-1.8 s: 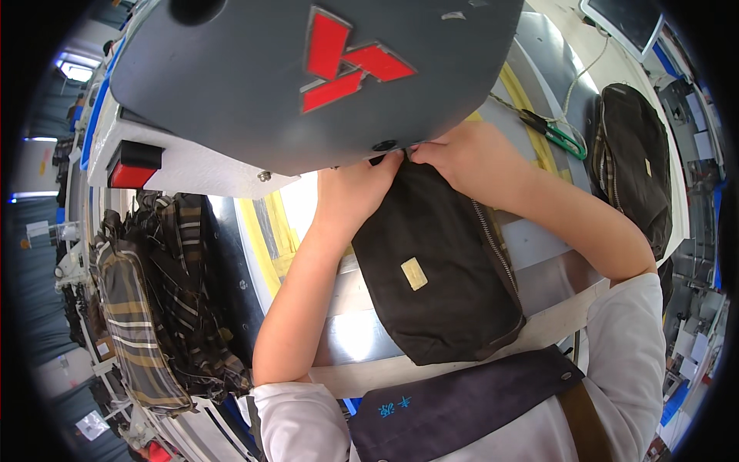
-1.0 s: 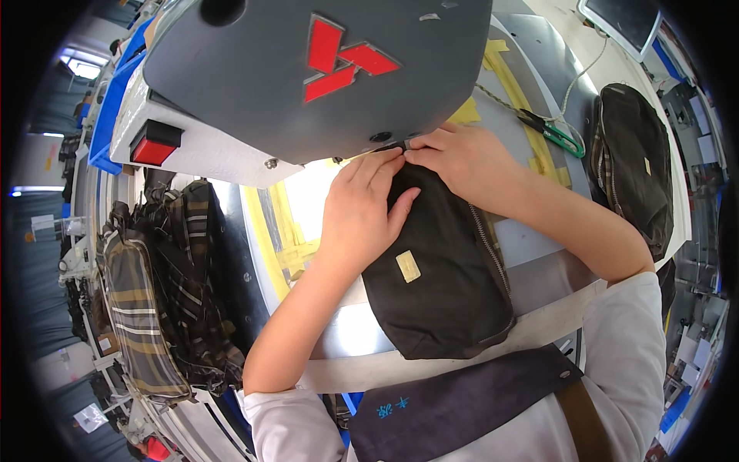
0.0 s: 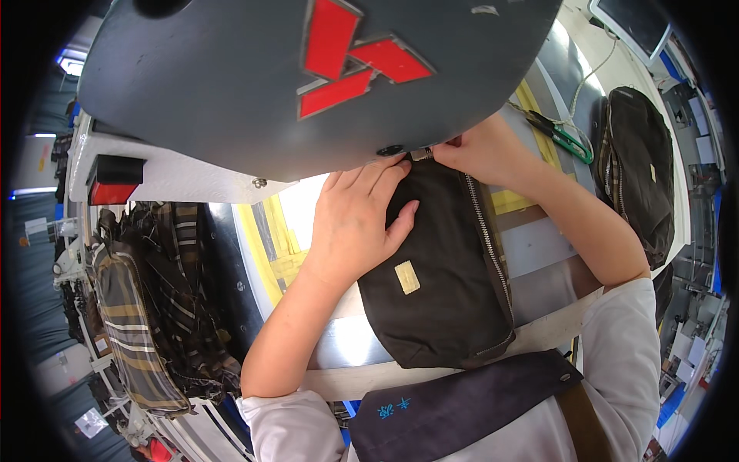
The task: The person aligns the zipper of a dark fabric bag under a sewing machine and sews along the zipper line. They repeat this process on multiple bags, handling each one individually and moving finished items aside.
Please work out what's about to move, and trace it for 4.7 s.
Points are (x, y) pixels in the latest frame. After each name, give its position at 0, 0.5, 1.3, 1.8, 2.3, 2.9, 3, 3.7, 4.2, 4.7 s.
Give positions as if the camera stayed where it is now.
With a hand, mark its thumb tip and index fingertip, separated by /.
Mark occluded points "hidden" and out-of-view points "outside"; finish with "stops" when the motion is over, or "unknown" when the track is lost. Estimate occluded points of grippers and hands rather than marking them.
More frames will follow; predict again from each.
left hand: (404, 204)/(404, 169) (406, 203)/(405, 167) (408, 208)/(406, 167) (399, 212)/(399, 165) (399, 209)/(396, 163) (396, 197)/(390, 152) (398, 196)/(392, 152) (404, 205)/(399, 161) (403, 207)/(396, 166) (402, 200)/(395, 159)
right hand: (437, 146)/(430, 146) (438, 150)/(435, 152) (448, 177)/(425, 153) (449, 177)/(427, 155) (449, 174)/(427, 152) (443, 160)/(422, 138) (443, 162)/(423, 141) (450, 173)/(427, 149) (450, 173)/(427, 149) (448, 166)/(425, 142)

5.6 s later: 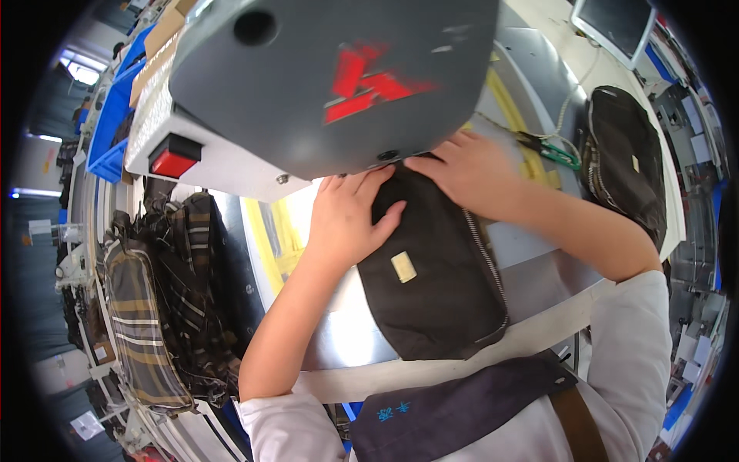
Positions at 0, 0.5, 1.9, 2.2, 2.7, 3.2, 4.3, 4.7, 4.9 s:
dark zippered fabric bag with gold label: (433, 261) (426, 320) (423, 320) (425, 322) (426, 339) (420, 314) (433, 290) (459, 300) (462, 297)
left hand: (392, 204)/(387, 171) (413, 254)/(407, 238) (421, 259)/(411, 252) (422, 261)/(410, 252) (415, 294)/(420, 290) (377, 245)/(366, 256) (385, 211)/(379, 195) (408, 225)/(406, 212) (411, 231)/(417, 220)
right hand: (436, 174)/(419, 154) (466, 261)/(454, 248) (442, 223)/(448, 211) (435, 244)/(433, 239) (466, 298)/(464, 294) (436, 270)/(433, 221) (452, 194)/(443, 192) (441, 210)/(433, 201) (434, 201)/(429, 198)

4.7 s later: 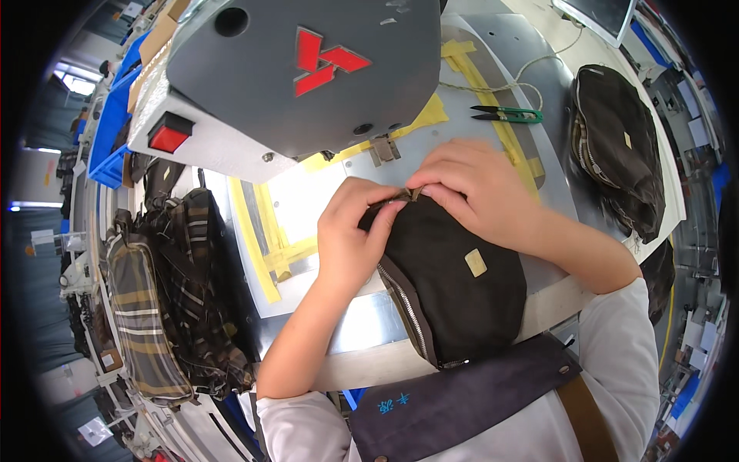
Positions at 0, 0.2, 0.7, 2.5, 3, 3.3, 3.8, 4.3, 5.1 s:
left hand: (398, 206)/(395, 191) (402, 211)/(405, 199) (394, 205)/(389, 199) (401, 224)/(410, 217) (395, 219)/(389, 213) (395, 226)/(396, 215) (402, 224)/(398, 215) (399, 223)/(395, 211) (401, 213)/(399, 208)
right hand: (429, 188)/(421, 180) (423, 181)/(418, 179) (415, 195)/(412, 188) (424, 201)/(426, 194) (429, 219)/(418, 216) (425, 216)/(424, 209) (423, 206)/(432, 203) (420, 225)/(417, 214) (423, 208)/(420, 202)

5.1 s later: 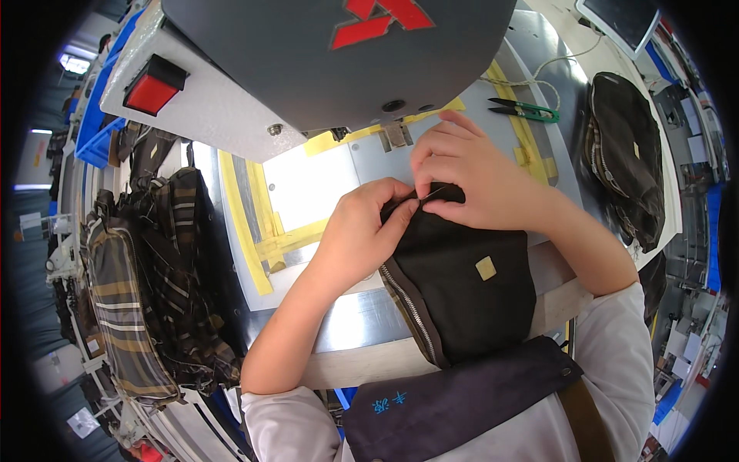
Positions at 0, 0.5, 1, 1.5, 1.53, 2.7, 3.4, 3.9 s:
left hand: (410, 205)/(407, 199) (418, 209)/(411, 196) (410, 209)/(401, 201) (407, 216)/(410, 206) (408, 217)/(412, 206) (417, 218)/(398, 217) (414, 215)/(398, 212) (412, 205)/(402, 205)
right hand: (433, 201)/(432, 194) (432, 195)/(436, 181) (429, 205)/(428, 185) (441, 229)/(451, 231) (441, 229)/(452, 231) (425, 203)/(430, 197) stops

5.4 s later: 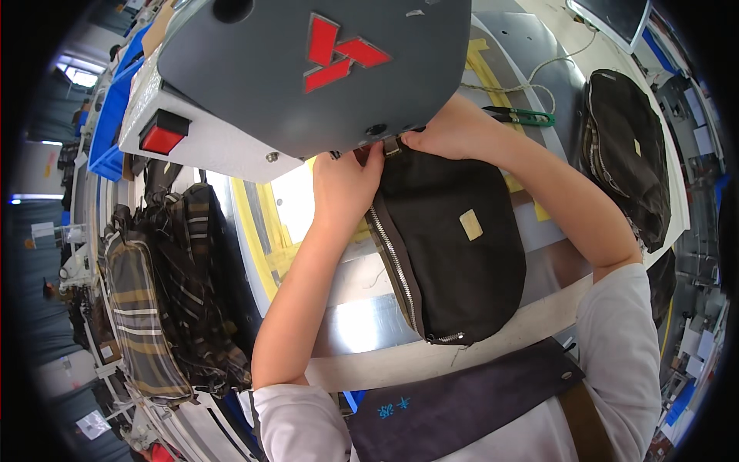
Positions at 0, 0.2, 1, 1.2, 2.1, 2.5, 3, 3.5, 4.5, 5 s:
left hand: (375, 147)/(367, 141) (371, 166)/(378, 153) (361, 176)/(386, 161) (366, 179)/(386, 164) (406, 190)/(403, 155) (408, 192)/(402, 155) (405, 193)/(402, 156) (396, 195)/(393, 160) stops
right hand: (409, 135)/(412, 131) (409, 139)/(412, 135) (409, 145)/(413, 144) (408, 144)/(412, 142) (406, 141)/(411, 134) (425, 147)/(426, 140) (431, 162)/(423, 151) (427, 166)/(420, 154) (432, 167)/(426, 157) (432, 167)/(429, 157)

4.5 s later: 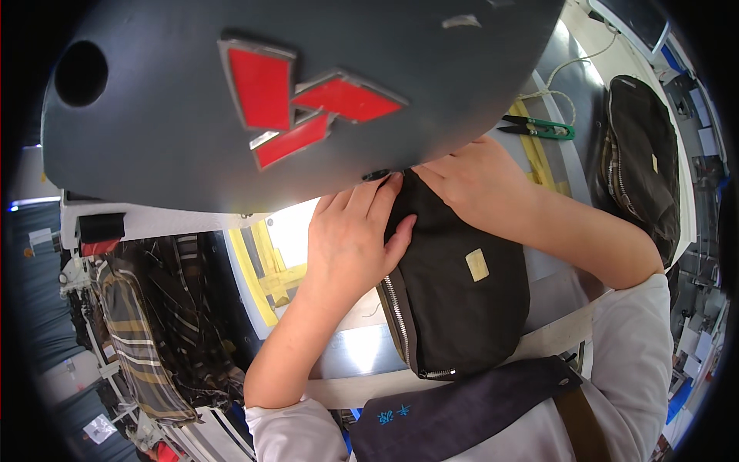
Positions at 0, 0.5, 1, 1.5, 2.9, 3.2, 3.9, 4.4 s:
dark zippered fabric bag with gold label: (456, 276) (455, 275) (451, 266) (451, 268) (447, 263) (448, 268) (469, 302) (449, 330)
green thread snips: (538, 128) (538, 128) (538, 128) (538, 128) (538, 128) (538, 128) (538, 128) (548, 148)
left hand: (399, 220)/(393, 181) (398, 218)/(393, 179) (395, 208)/(387, 168) (395, 212)/(390, 171) (396, 204)/(393, 174) (398, 207)/(398, 176) (435, 229)/(422, 204) (435, 275)/(429, 255)
right hand: (437, 183)/(431, 171) (437, 183)/(434, 172) (433, 167)/(427, 154) (436, 170)/(425, 148) (436, 160)/(427, 145) (434, 166)/(424, 153) (475, 214)/(456, 211) (560, 151)/(549, 138)

